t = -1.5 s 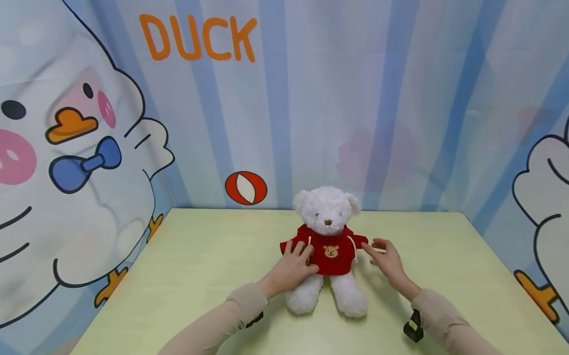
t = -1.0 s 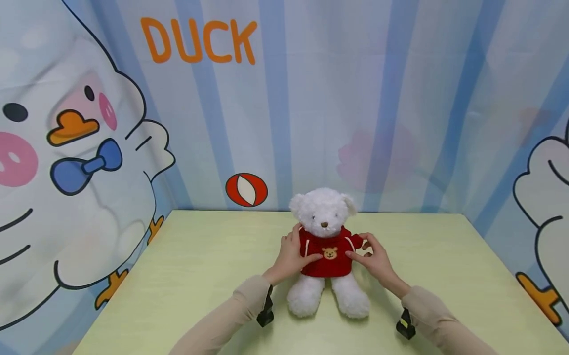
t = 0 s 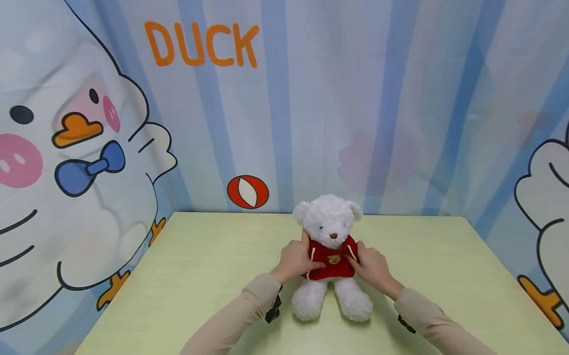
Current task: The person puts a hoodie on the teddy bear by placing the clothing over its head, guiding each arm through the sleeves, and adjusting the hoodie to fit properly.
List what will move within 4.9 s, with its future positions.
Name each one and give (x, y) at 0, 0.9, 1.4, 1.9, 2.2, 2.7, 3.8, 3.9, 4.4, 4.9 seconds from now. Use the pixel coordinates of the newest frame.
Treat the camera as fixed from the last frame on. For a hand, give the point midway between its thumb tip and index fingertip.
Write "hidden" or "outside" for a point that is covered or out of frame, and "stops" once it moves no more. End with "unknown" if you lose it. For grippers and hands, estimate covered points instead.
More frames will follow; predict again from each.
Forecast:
left hand: (314, 239) (314, 241) (314, 242) (313, 244) (313, 245) (315, 249) stops
right hand: (345, 251) (348, 250) (352, 254) (359, 246) (351, 246) (357, 254) (361, 253) (361, 250) (361, 255) (364, 248)

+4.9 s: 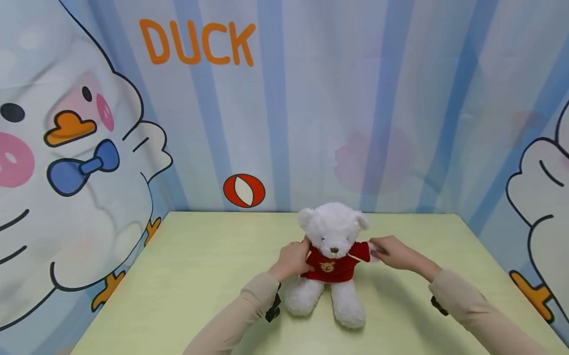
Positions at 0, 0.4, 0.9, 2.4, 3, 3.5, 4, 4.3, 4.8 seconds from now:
left hand: (311, 249) (311, 242) (294, 246) (299, 259) (292, 254) (295, 249) (300, 239) stops
right hand: (360, 246) (354, 236) (361, 245) (338, 258) (340, 258) (343, 257) (344, 259) (346, 255) (356, 244)

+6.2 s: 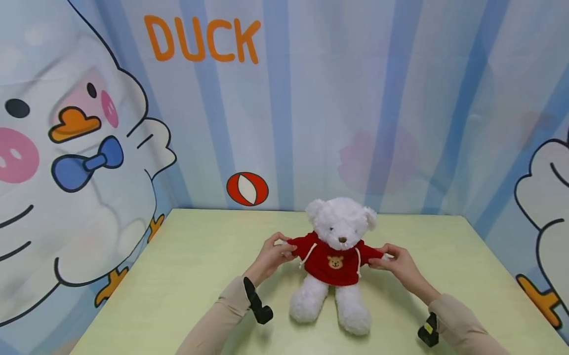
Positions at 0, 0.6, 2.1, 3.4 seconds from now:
left hand: (293, 240) (293, 237) (310, 255) unknown
right hand: (364, 253) (359, 243) (350, 265) unknown

